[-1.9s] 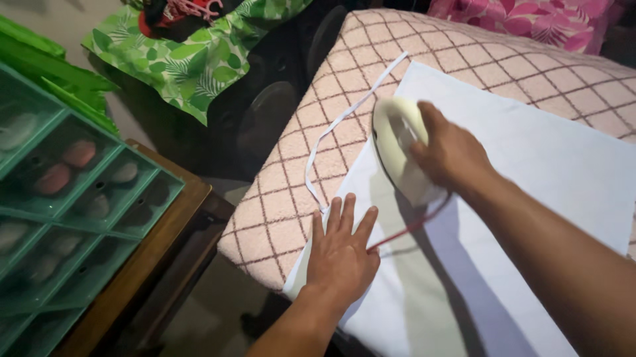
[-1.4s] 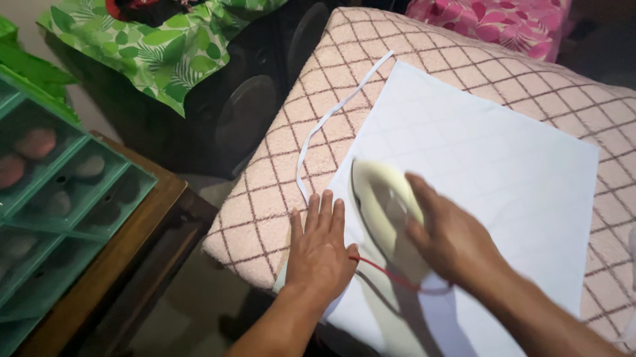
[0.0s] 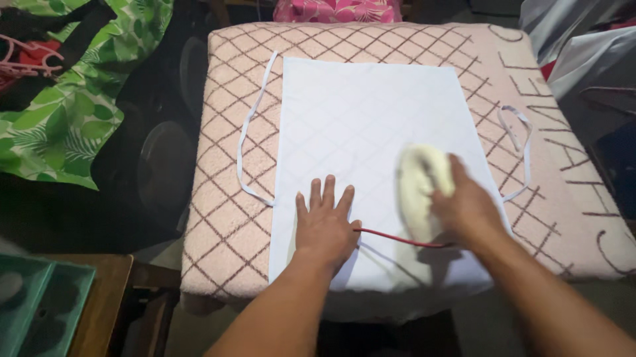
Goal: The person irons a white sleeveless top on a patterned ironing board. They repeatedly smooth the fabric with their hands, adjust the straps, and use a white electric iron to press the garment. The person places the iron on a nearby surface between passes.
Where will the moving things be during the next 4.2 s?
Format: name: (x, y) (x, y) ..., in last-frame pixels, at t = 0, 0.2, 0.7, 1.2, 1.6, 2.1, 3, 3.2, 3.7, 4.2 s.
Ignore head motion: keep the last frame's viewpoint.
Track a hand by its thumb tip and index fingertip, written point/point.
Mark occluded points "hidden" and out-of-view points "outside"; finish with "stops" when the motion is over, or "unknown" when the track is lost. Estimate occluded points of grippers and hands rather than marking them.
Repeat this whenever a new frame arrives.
white electric iron with red cord: (425, 194) (478, 195) (417, 173) (452, 162) (480, 105) (454, 88) (473, 100) (451, 116) (436, 108) (407, 95)
left hand: (358, 222)/(349, 185) (364, 227)/(348, 187) (379, 210)/(379, 173) (400, 176)/(405, 146) (422, 166)/(424, 141) (420, 158)/(421, 130) (434, 147)/(426, 119) (421, 148)/(415, 119) (398, 160)/(385, 131) (377, 184)/(364, 153)
right hand: (433, 196)/(454, 155) (486, 192)/(512, 162) (430, 172)/(441, 131) (466, 164)/(478, 127) (489, 95)/(503, 68) (460, 79)/(472, 52) (480, 91)/(494, 63) (463, 114)/(469, 82) (436, 101)/(447, 70) (410, 82)/(420, 57)

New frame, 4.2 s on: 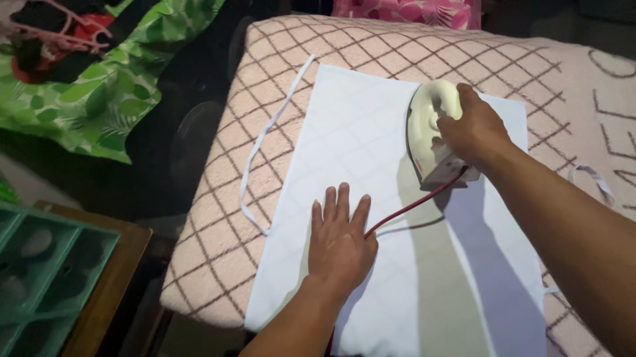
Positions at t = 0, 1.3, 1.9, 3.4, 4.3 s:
white electric iron with red cord: (435, 134) (259, 261) (225, 306) outside outside
left hand: (371, 236)/(365, 196) (262, 271)/(254, 237) (229, 305)/(210, 270) outside outside
right hand: (440, 121)/(461, 90) (253, 282)/(286, 213) (209, 349)/(247, 249) outside outside

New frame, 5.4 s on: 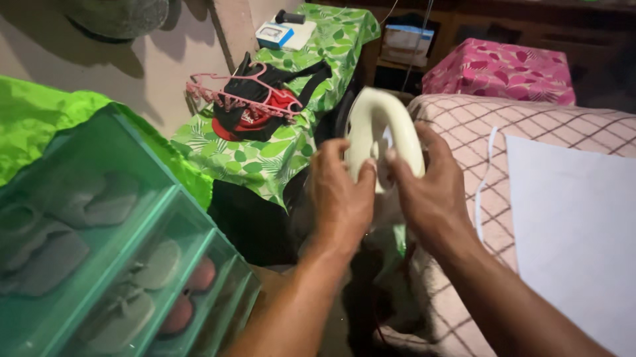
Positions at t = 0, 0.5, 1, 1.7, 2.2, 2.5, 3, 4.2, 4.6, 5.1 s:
white electric iron with red cord: (383, 144) (313, 132) (284, 108) (224, 112) (225, 132) (233, 136) (225, 131) (242, 142) stops
left hand: (371, 160)/(344, 141) (295, 180)/(271, 193) (281, 160)/(301, 179) (258, 159)/(256, 156) (271, 169)/(276, 169) (256, 162)/(258, 162) (236, 147)/(242, 148) (342, 165)/(364, 172) (445, 210)/(462, 218) (596, 292)/(597, 295)
right hand: (387, 153)/(410, 130) (301, 146)/(309, 127) (263, 114)/(269, 109) (221, 119)/(221, 109) (220, 128)/(217, 120) (231, 139)/(227, 129) (225, 138)/(230, 120) (428, 163)/(404, 169) (569, 237)/(524, 232) outside

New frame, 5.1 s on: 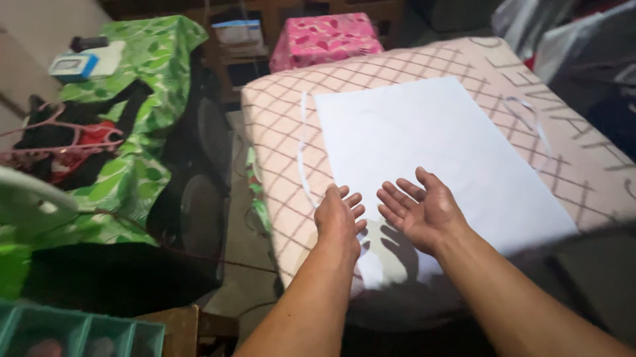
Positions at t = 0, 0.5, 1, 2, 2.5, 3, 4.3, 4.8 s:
white sleeveless top with side ties: (427, 174) (427, 174) (410, 185) (408, 195) (408, 189) (400, 191) (400, 193) (402, 187)
left hand: (330, 188)/(346, 190) (370, 221)/(340, 216) (370, 240)/(353, 240) (337, 192)/(336, 200) (367, 249)/(343, 250) (355, 253)/(340, 263) (361, 269)/(342, 265) (344, 225)/(337, 227)
right hand: (419, 172)/(398, 181) (479, 204)/(471, 205) (501, 209)/(501, 206) (530, 153)/(530, 153) (502, 173)/(503, 162) (527, 214)/(537, 212) (531, 236)/(544, 232) (549, 189)/(544, 195)

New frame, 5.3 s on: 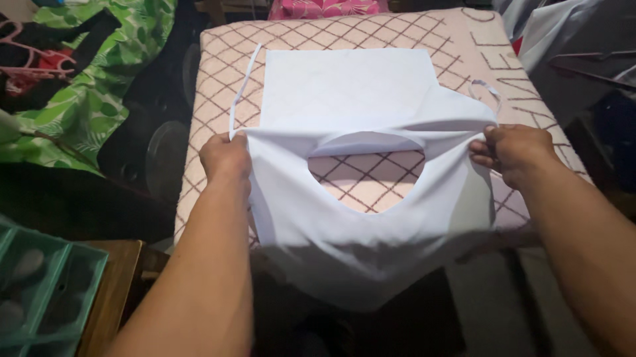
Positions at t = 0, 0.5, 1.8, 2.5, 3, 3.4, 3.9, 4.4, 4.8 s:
white sleeveless top with side ties: (363, 183) (368, 155) (359, 157) (363, 155) (372, 142) (370, 139) (367, 142) (363, 129) (366, 119)
left hand: (242, 134)/(243, 140) (246, 57)/(243, 63) (277, 92)/(269, 96) (273, 101)/(272, 107) (287, 69)/(275, 82) (286, 53)/(283, 64) (289, 63)/(279, 69) (313, 52)/(316, 43) (328, 63)/(322, 59)
right hand: (488, 130)/(486, 134) (483, 55)/(485, 52) (447, 105)/(452, 100) (447, 103)/(447, 107) (434, 69)/(439, 82) (428, 42)/(429, 49) (419, 52)/(423, 59) (383, 59)/(385, 52) (354, 70)/(355, 69)

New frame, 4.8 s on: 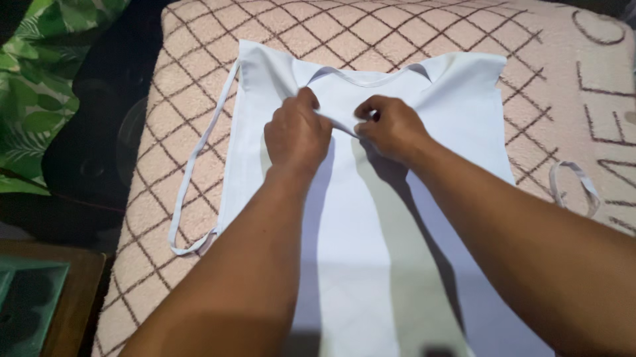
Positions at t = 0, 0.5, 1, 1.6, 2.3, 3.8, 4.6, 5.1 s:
white sleeveless top with side ties: (366, 208) (369, 208) (366, 213) (384, 219) (379, 214) (383, 206) (383, 235) (369, 262)
left hand: (317, 116)/(310, 105) (293, 92)/(282, 89) (346, 96)/(343, 91) (426, 99)/(408, 108) (405, 106)/(396, 102) (377, 75)/(375, 81) (240, 235)/(214, 218) (232, 291)/(221, 274)
right hand: (358, 128)/(360, 121) (354, 136)/(359, 132) (404, 115)/(412, 104) (459, 146)/(483, 130) (465, 140)/(487, 128) (487, 115)/(499, 120) (508, 209)/(523, 202) (532, 280)/(550, 278)

